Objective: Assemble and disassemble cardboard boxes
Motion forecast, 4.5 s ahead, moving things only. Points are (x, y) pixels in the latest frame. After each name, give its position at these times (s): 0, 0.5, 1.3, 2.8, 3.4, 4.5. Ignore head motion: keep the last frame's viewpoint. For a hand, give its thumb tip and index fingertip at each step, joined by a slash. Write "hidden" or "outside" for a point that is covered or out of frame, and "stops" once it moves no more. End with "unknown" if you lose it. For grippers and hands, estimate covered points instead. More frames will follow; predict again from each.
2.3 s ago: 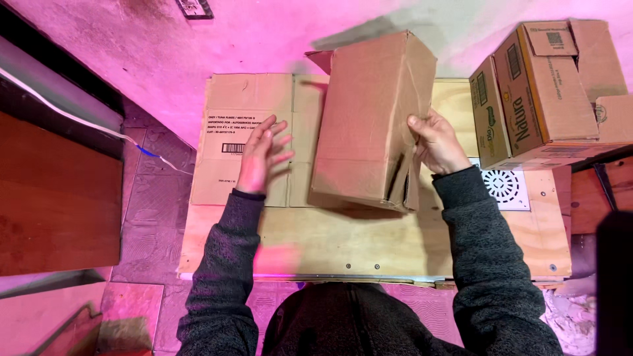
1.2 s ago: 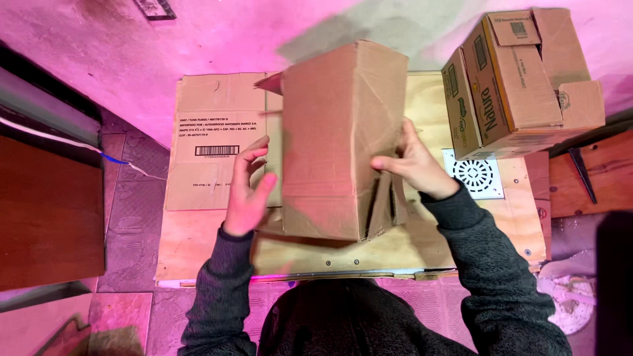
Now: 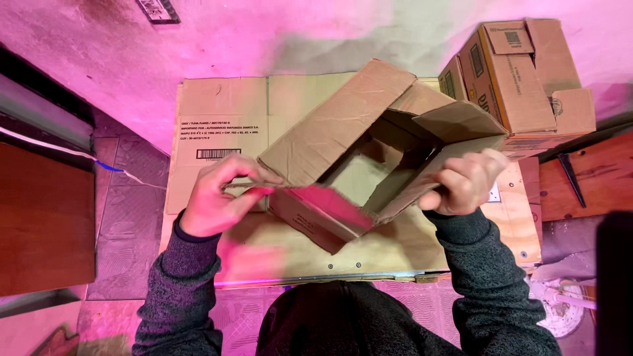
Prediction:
large plain brown cardboard box: (366, 153) (289, 147) (228, 168) (247, 131) stops
Natura cardboard box: (524, 84) (524, 84) (524, 84) (524, 84) (521, 78) (301, 131)
left hand: (269, 193)/(255, 181) (156, 194)/(164, 170) (78, 193)/(97, 182) (204, 185)/(187, 167) (474, 149)/(442, 108) (307, 178)/(274, 139)
right hand: (422, 212)/(438, 181) (422, 183)/(427, 171) (344, 181)/(363, 164) (374, 161)/(407, 139) (553, 140)/(552, 127) (334, 147)/(343, 118)

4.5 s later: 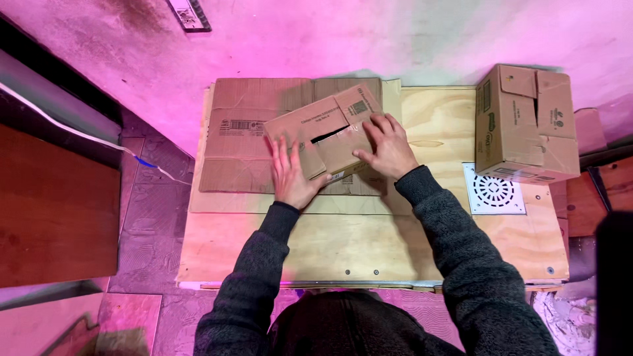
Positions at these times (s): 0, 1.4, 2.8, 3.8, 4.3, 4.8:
Natura cardboard box: (324, 133) (342, 158) (332, 169) (332, 120) (325, 167) (333, 174)
left hand: (328, 180)/(297, 141) (316, 152)/(322, 109) (246, 142)/(238, 124) (293, 198)/(307, 198) (320, 182)/(297, 133) (315, 173)/(314, 141)
right hand: (356, 151)/(366, 122) (351, 191)/(355, 187) (409, 175)/(408, 165) (409, 164)/(387, 159) (344, 210)/(353, 206) (346, 222)/(335, 177)

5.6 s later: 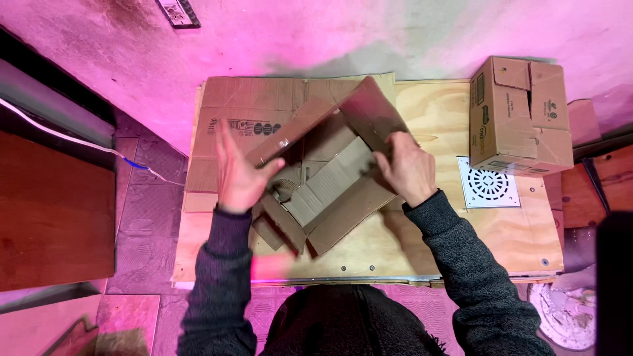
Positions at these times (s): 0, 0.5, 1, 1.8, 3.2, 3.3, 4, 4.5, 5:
Natura cardboard box: (326, 168) (340, 168) (327, 135) (301, 127) (271, 119) stops
CadaDia cardboard box: (520, 116) (520, 116) (520, 116) (520, 116) (520, 116) (522, 112) (494, 123) (389, 161) (363, 147)
left hand: (279, 160)/(226, 115) (271, 200)/(242, 164) (294, 196)/(308, 184) (229, 141)/(208, 126) (330, 195)/(335, 179) (376, 219)/(383, 209) (412, 235)/(415, 220) (363, 163)/(341, 108) (328, 149)/(297, 112)
right hand: (375, 158)/(386, 138) (422, 141)/(434, 120) (390, 199)/(393, 186) (374, 162)/(402, 147) (511, 162)/(550, 148) (492, 157)/(532, 131) (483, 136)/(509, 108) (384, 187)/(381, 160) (357, 183)/(362, 144)

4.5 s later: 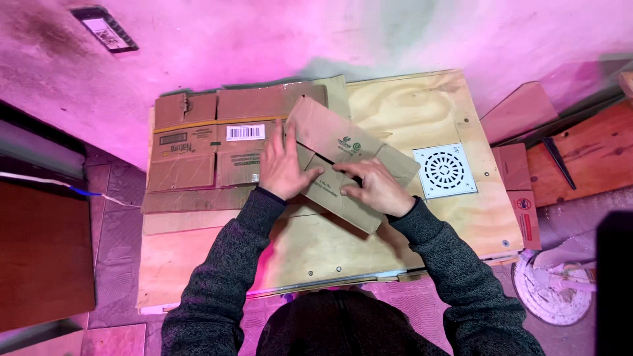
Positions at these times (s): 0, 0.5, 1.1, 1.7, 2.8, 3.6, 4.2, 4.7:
CadaDia cardboard box: (346, 163) (321, 152) (325, 159) (347, 191) (398, 152) (377, 174) (392, 186) (410, 142)
left hand: (320, 169)/(290, 117) (283, 159)/(248, 126) (275, 176)/(242, 146) (328, 211)/(280, 165) (346, 240)/(356, 221) (356, 172)/(341, 160) (363, 163)/(362, 151) (372, 146)/(358, 126)
right hand: (342, 190)/(335, 164) (316, 188)/(316, 150) (340, 197)/(343, 188) (359, 253)/(362, 253) (456, 157)/(466, 163) (449, 176)/(455, 163) (490, 193)/(462, 172) (446, 177)/(462, 158)

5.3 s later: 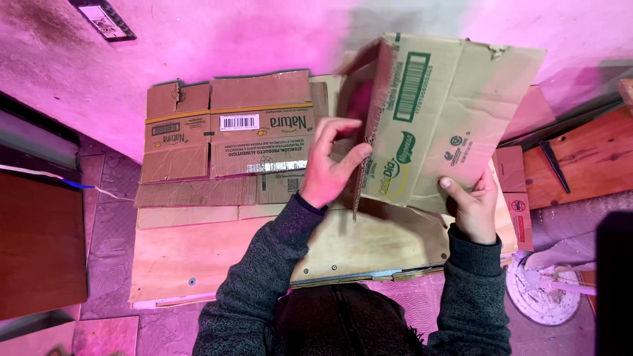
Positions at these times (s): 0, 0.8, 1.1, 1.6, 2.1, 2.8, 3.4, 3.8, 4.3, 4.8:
CadaDia cardboard box: (430, 124) (382, 190) (372, 201) (390, 208) (292, 145) (232, 123) (240, 119) (248, 118) (248, 118) (242, 121)
left hand: (371, 149)/(362, 123) (342, 156)/(297, 115) (359, 187)/(353, 175) (366, 145)/(352, 117) (196, 118)/(176, 108) (184, 139)/(157, 120) (168, 156)/(152, 147) (203, 182)/(225, 154) (223, 184)/(235, 145) (217, 175)/(202, 167)
right hand: (441, 175)/(461, 157) (433, 230)/(437, 190) (416, 218)/(423, 193) (415, 278)/(452, 271) (385, 179)/(416, 147) (306, 152)/(330, 138) (334, 163)/(345, 144) (440, 160)/(415, 140) (458, 149)/(419, 121) (322, 168)/(323, 148)

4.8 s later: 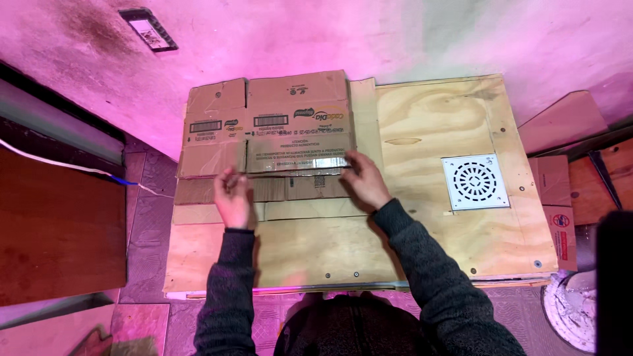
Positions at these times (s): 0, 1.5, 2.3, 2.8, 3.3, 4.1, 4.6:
CadaDia cardboard box: (267, 127) (320, 205) (374, 173) (349, 172) (333, 170) (325, 152) (324, 163)
left hand: (242, 178)/(228, 170) (222, 182)/(243, 166) (262, 248)/(237, 199) (278, 209)/(263, 192) (271, 212)/(254, 193) (297, 231)/(285, 195) (310, 198)/(313, 184)
right hand: (343, 174)/(345, 154) (386, 210)/(393, 189) (452, 191)/(448, 188) (406, 181)/(426, 164) (386, 147)/(402, 116) (366, 87)/(381, 62) (368, 156)/(362, 146)

